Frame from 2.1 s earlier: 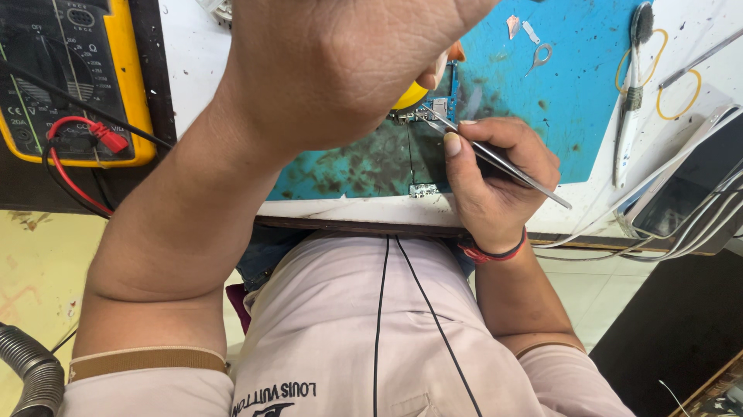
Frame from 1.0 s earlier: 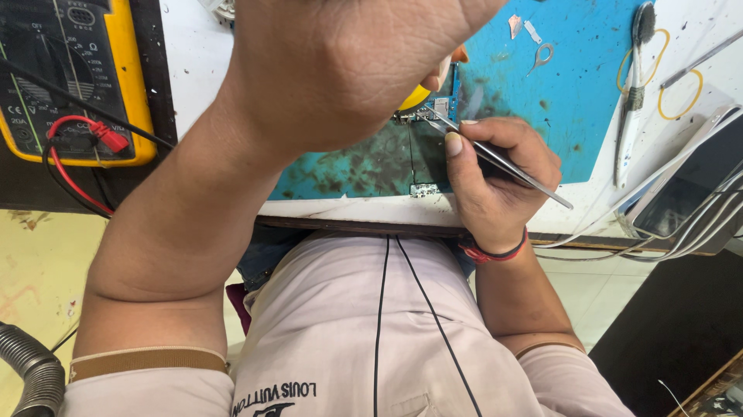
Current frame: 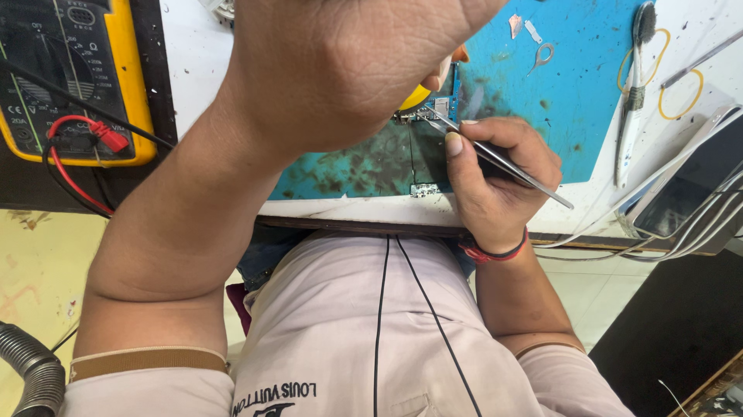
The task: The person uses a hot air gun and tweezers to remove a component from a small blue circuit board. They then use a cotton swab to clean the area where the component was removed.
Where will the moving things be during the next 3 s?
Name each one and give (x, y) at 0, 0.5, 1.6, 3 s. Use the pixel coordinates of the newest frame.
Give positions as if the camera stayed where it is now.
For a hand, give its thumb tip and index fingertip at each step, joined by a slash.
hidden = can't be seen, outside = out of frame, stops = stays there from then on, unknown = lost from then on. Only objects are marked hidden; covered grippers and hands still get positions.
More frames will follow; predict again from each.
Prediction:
yellow and black hot air gun: (414, 96) (415, 96) (414, 95) (393, 109)
left hand: (405, 43)/outside (400, 46)/outside (393, 46)/outside (390, 44)/outside

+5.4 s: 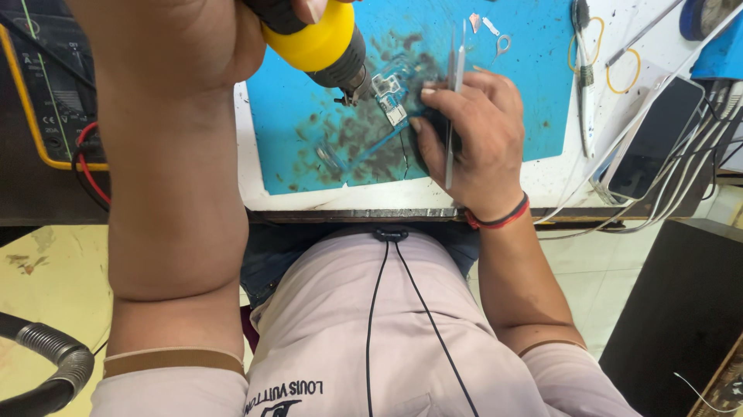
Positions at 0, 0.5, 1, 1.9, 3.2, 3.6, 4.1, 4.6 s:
metal tweezers: (454, 107) (450, 119) (484, 115) (465, 132) hidden (464, 131) stops
right hand: (420, 119)/(429, 96) (414, 133)/(432, 109) (466, 108)/(471, 79) (439, 117)/(459, 115) unknown

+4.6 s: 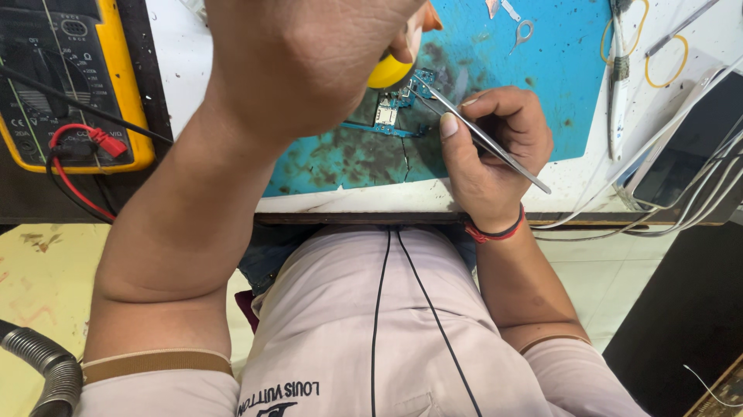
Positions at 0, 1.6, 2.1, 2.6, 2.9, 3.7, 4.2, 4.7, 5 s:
yellow and black hot air gun: (390, 70) (382, 73) (177, 130) hidden hidden hidden hidden hidden hidden
metal tweezers: (481, 136) (483, 134) (492, 135) (497, 139) (489, 136) (489, 137) (476, 138) (469, 142) (466, 142)
left hand: (378, 15)/(412, 8) (388, 20)/(404, 26) outside outside outside (388, 152)/(348, 110) (402, 143)/(362, 101) stops
right hand: (449, 117)/(473, 115) (452, 115)/(476, 116) (467, 113)/(492, 107) (476, 118)/(500, 115) (461, 116)/(485, 110) (464, 119)/(486, 116) (446, 121)/(470, 114) (441, 125)/(464, 121) (438, 127)/(461, 122)

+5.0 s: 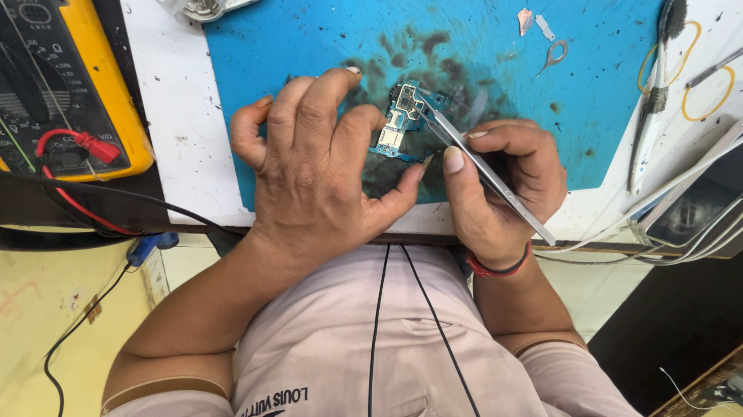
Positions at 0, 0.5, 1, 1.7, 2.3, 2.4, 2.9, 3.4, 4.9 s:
metal tweezers: (484, 171) (485, 171) (482, 171) (476, 172) (475, 173) (475, 173) (476, 169) hidden (494, 141)
small blue circuit board: (395, 131) (394, 128) (394, 119) (392, 119) (391, 120) (391, 120) (392, 119) (392, 117) (400, 163)
left hand: (418, 168)/(371, 121) (416, 165)/(372, 115) (407, 155)/(368, 114) (406, 154)/(367, 113) (402, 155)/(366, 114) (402, 155)/(366, 114) (402, 153)/(366, 116) (402, 152)/(365, 115) (272, 40)/(259, 26)

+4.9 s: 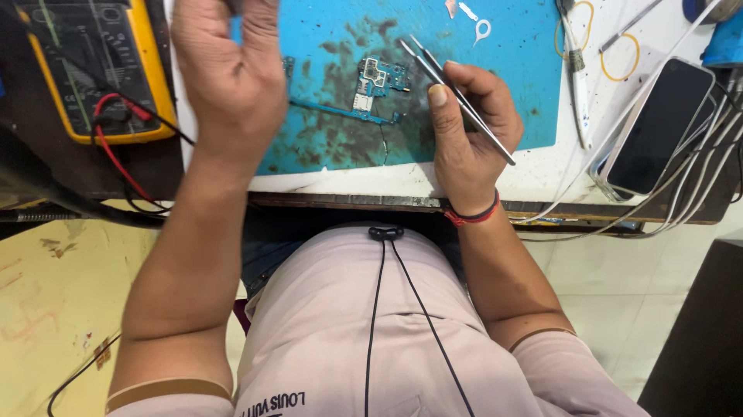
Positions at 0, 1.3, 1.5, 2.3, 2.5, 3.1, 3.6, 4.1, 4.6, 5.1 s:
metal tweezers: (459, 100) (468, 68) (470, 69) (500, 79) (483, 91) (474, 85) stops
white and green flux syringe: hidden (357, 6) (360, 9) hidden hidden (308, 9) stops
left hand: outside (360, 19)/(354, 9) (362, 19)/(353, 11) unknown
right hand: (438, 91)/(451, 76) (439, 61)/(450, 39) (438, 60)/(453, 39) (475, 71)/(478, 52) (451, 79)/(455, 67) (441, 76)/(448, 64) (442, 75)/(450, 61) stops

